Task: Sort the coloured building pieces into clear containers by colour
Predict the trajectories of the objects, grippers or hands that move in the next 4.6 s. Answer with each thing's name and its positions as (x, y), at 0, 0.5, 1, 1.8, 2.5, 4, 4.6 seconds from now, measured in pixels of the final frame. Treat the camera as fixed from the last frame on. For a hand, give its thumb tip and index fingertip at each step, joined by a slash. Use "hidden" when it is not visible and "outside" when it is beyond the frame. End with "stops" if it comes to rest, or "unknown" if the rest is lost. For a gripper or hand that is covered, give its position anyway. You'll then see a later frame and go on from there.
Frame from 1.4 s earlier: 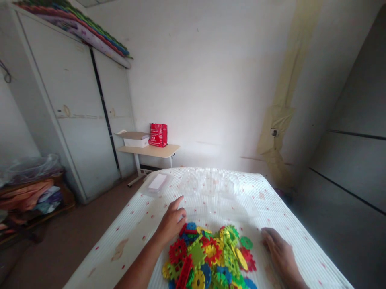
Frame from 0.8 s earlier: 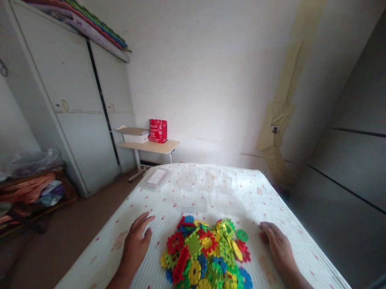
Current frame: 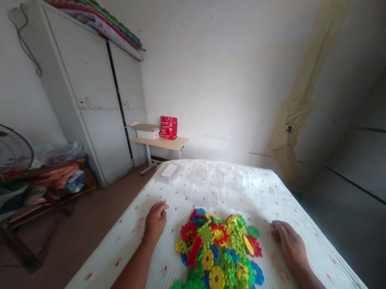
lime green gear piece: hidden hidden hidden hidden hidden (210, 252) (203, 224)
left hand: (163, 211)/(169, 208) (191, 277)/(194, 244) outside/(222, 274) (195, 256)/(204, 248) (203, 250)/(212, 231) (199, 248)/(206, 248) (201, 224)/(199, 226)
right hand: (277, 222)/(273, 225) outside/(255, 275) outside/(219, 287) (258, 260)/(252, 248) (242, 244)/(233, 226) (251, 240)/(251, 237) (249, 234)/(253, 231)

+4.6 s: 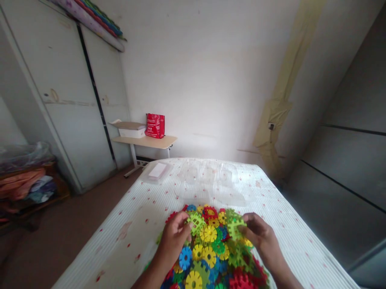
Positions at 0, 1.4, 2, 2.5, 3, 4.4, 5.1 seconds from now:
lime green gear piece: (196, 222) (195, 190) (193, 195) (193, 195) (193, 195) hidden hidden
lime green toothed piece: (236, 227) hidden (203, 198) (203, 198) (203, 198) hidden hidden
lime green toothed piece: hidden hidden (190, 220) (192, 220) (194, 182) (192, 194) hidden
lime green toothed piece: hidden hidden hidden hidden (176, 232) (164, 230) (192, 190)
left hand: (193, 223)/(191, 224) (195, 182)/(193, 177) (185, 229)/(191, 220) (189, 227)/(190, 226) (194, 185)/(192, 184) (158, 235)/(164, 236) (191, 187)/(189, 181)
right hand: (240, 227)/(243, 224) (248, 220)/(247, 221) (237, 227)/(233, 223) (240, 226)/(236, 227) (240, 223)/(236, 222) (237, 214)/(237, 214) (250, 230)/(247, 232)

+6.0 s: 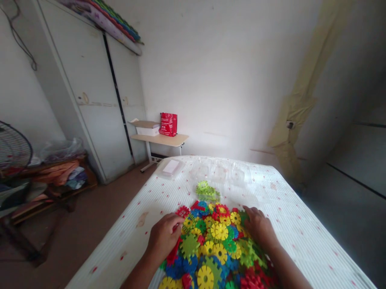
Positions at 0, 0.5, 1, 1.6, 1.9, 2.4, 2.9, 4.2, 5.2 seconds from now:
lime green square piece: (244, 218) (244, 221) (237, 212) (228, 198) (216, 189) (218, 188) (218, 188) hidden hidden
lime green toothed piece: hidden hidden hidden (190, 224) (189, 225) (188, 226) (202, 187) (201, 187) hidden
left hand: (179, 224)/(185, 222) (181, 227)/(188, 223) (182, 230)/(189, 226) (181, 234)/(190, 227) (176, 236)/(189, 230) (175, 236)/(186, 236) (196, 193)/(201, 191) (201, 235)/(205, 218) (201, 217)/(205, 220)
right hand: (249, 220)/(243, 207) (255, 224)/(254, 225) (242, 213)/(244, 214) (232, 197)/(235, 199) (222, 185)/(221, 185) (241, 229)/(236, 220) (243, 233)/(244, 232) (239, 202)/(240, 205) (259, 225)/(258, 229)

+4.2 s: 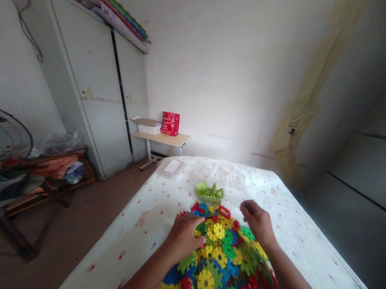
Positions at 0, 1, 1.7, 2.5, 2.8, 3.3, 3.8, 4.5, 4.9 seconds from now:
lime green solid gear: (188, 260) (188, 260) (188, 260) (188, 260) (189, 259) (190, 266) (201, 205) (202, 188) hidden
lime green square piece: hidden (250, 260) (250, 260) (250, 260) (250, 260) (250, 260) (251, 260) (255, 235) (224, 189)
left hand: (202, 238)/(206, 221) (202, 219)/(206, 222) (187, 197)/(189, 195) (180, 258)/(185, 255) (181, 270)/(192, 252) (177, 263)/(192, 251) (193, 202)/(198, 197) (194, 193)/(199, 190) (170, 207)/(173, 206)
right hand: (241, 207)/(241, 209) (260, 231)/(258, 235) (253, 227)/(251, 228) (278, 237)/(277, 236) (281, 239)/(280, 238) (273, 252)/(270, 252) (263, 273)/(259, 271) (262, 234)/(258, 232) (226, 188)/(227, 184)

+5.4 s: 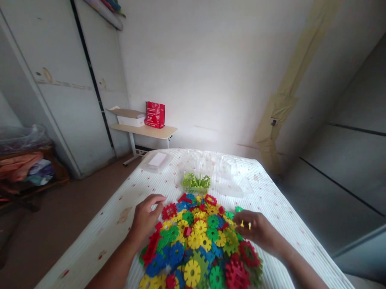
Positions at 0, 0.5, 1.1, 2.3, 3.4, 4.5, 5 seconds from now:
lime green square grid piece: (231, 241) (230, 242) (230, 207) (204, 181) hidden hidden hidden
lime green toothed piece: (200, 264) (200, 264) (194, 260) (189, 179) (188, 180) hidden hidden
lime green toothed piece: hidden hidden hidden (232, 245) (246, 227) (202, 181) hidden
left hand: (162, 201)/(165, 200) (180, 240)/(186, 239) (188, 267)/(195, 264) (184, 170)/(183, 166) (160, 207)/(161, 205) (172, 243)/(175, 238) (174, 251)/(193, 237)
right hand: (236, 226)/(233, 225) (235, 245)/(239, 246) (232, 206)/(236, 208) (271, 238)/(270, 236) (247, 231)/(248, 231) (236, 216)/(236, 216) (259, 270)/(255, 267)

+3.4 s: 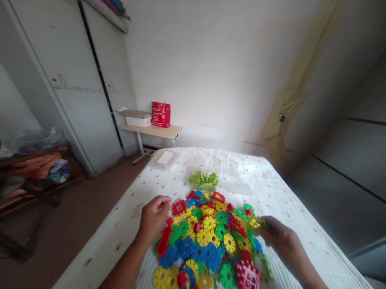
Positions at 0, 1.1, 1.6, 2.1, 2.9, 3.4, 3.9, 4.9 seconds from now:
lime green toothed piece: (256, 224) (210, 178) hidden hidden hidden hidden hidden hidden
lime green toothed piece: hidden (260, 264) (266, 266) (266, 264) (212, 177) (213, 177) hidden hidden
lime green square grid piece: hidden hidden hidden hidden hidden hidden (265, 265) (262, 244)
left hand: (170, 203)/(171, 201) (183, 237)/(186, 233) (185, 245)/(202, 232) (184, 231)/(197, 222) (181, 230)/(195, 222) (208, 271)/(221, 244) (186, 231)/(198, 234) (207, 276)/(207, 267)
right hand: (257, 228)/(257, 228) (246, 213)/(245, 213) (270, 267)/(266, 264) (269, 269)/(270, 266) (214, 171)/(217, 170) (237, 260)/(227, 234) (260, 243)/(255, 237) (267, 237)/(265, 232)

